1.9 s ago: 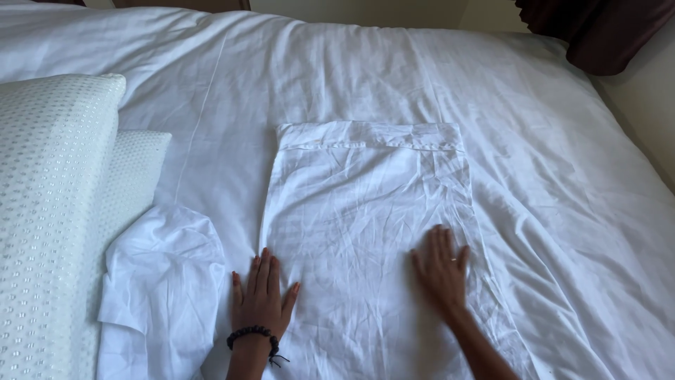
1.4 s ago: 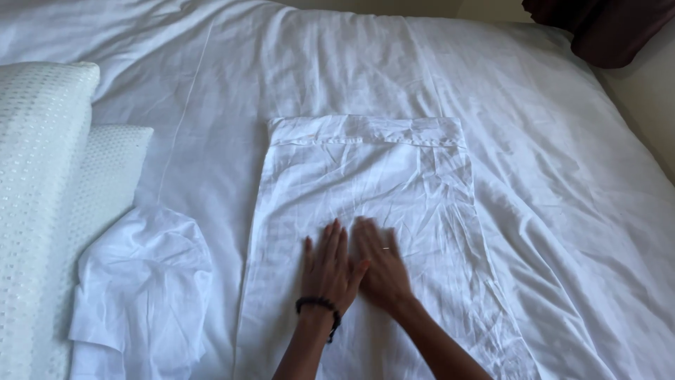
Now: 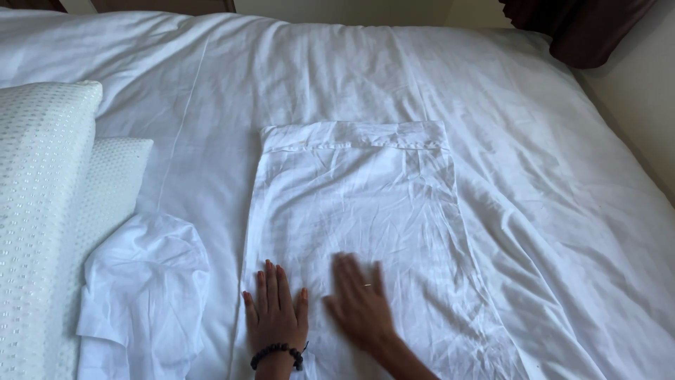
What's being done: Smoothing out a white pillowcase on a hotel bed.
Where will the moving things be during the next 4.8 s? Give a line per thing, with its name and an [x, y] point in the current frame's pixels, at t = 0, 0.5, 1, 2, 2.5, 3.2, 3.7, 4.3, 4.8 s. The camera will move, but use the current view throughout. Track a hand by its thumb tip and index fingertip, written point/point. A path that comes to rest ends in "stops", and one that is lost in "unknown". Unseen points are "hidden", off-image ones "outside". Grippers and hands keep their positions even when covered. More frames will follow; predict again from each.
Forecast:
left hand: [304, 293]/[276, 267] [303, 296]/[276, 267] [303, 293]/[275, 265] [302, 290]/[275, 264] [302, 291]/[275, 264] [302, 292]/[275, 264] [311, 287]/[284, 262] [397, 245]/[373, 212] [302, 221]/[274, 200]
right hand: [324, 297]/[336, 259] [386, 267]/[406, 236] [431, 261]/[465, 242] [410, 218]/[431, 197] [395, 274]/[419, 248] [384, 266]/[402, 236] [422, 264]/[445, 239] stops

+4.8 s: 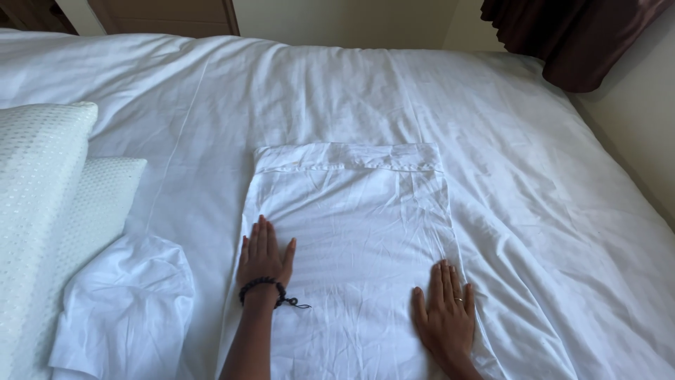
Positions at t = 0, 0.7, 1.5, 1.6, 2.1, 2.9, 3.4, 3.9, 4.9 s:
left hand: [294, 243]/[266, 221] [289, 315]/[258, 284] [433, 338]/[399, 293] [440, 339]/[408, 291] [366, 277]/[340, 246] [308, 270]/[273, 249] [306, 272]/[272, 250] stops
right hand: [420, 291]/[441, 265] [422, 291]/[444, 266] [422, 291]/[444, 266] [422, 291]/[444, 266] [423, 292]/[444, 267] [421, 290]/[442, 265] [303, 279]/[315, 249] [403, 243]/[421, 220] [387, 308]/[409, 274]

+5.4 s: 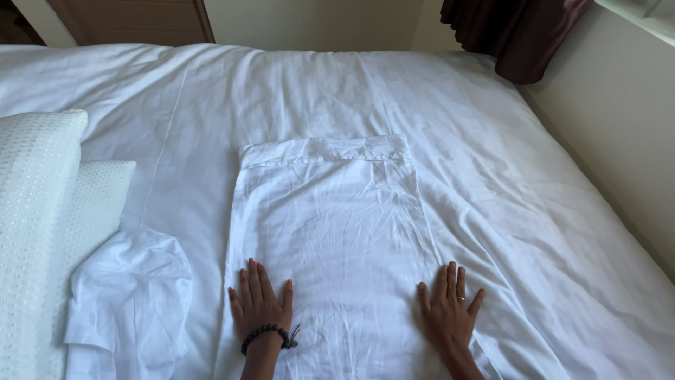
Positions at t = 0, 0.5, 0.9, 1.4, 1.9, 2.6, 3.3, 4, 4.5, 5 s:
white pillowcase: [330, 269] [330, 269] [330, 269] [336, 276] [342, 281] [341, 315] [341, 303] [338, 296] [339, 298] [333, 299]
left hand: [290, 286]/[257, 265] [341, 366]/[334, 328] [290, 359]/[266, 320] [262, 360]/[238, 316] outside/[245, 328] unknown
right hand: [422, 288]/[446, 268] outside/[341, 338] [416, 339]/[421, 305] [455, 338]/[452, 305] [467, 353]/[451, 303] outside/[503, 377] [418, 283]/[442, 262] [422, 223]/[417, 201] [430, 239]/[436, 217] [322, 335]/[318, 310]

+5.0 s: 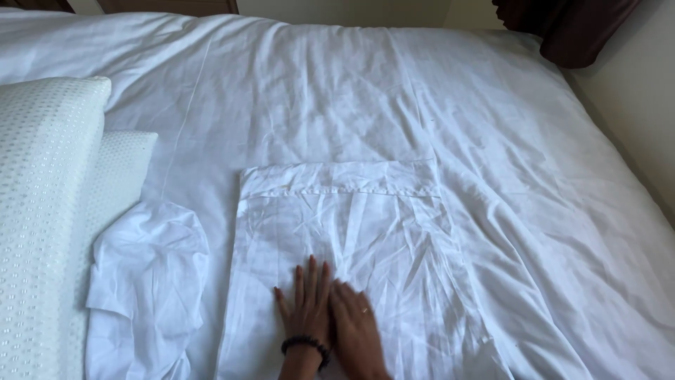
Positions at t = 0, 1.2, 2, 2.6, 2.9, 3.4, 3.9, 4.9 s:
left hand: [331, 298]/[322, 265] [325, 317]/[305, 285] [355, 259]/[336, 232] [280, 274]/[253, 251] stops
right hand: [338, 314]/[336, 289] [428, 260]/[451, 241] [380, 277]/[379, 249] [363, 284]/[374, 255] [292, 296]/[302, 262] [338, 225]/[350, 202] [420, 224]/[437, 204] [383, 279]/[405, 250]

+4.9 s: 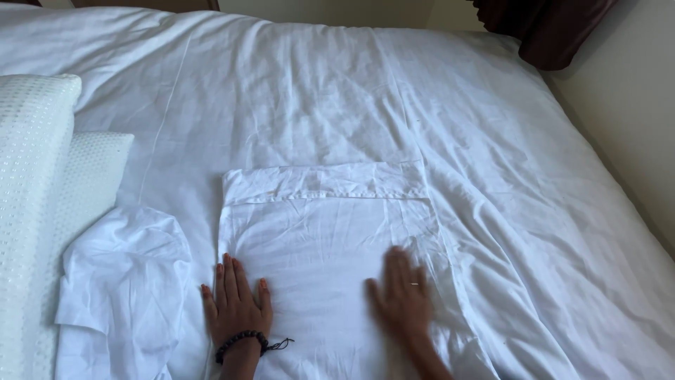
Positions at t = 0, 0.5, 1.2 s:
left hand: [261, 283]/[231, 261] [265, 281]/[235, 260] [383, 260]/[356, 227]
right hand: [370, 283]/[392, 253] [408, 274]/[435, 251] [412, 271]/[435, 250]

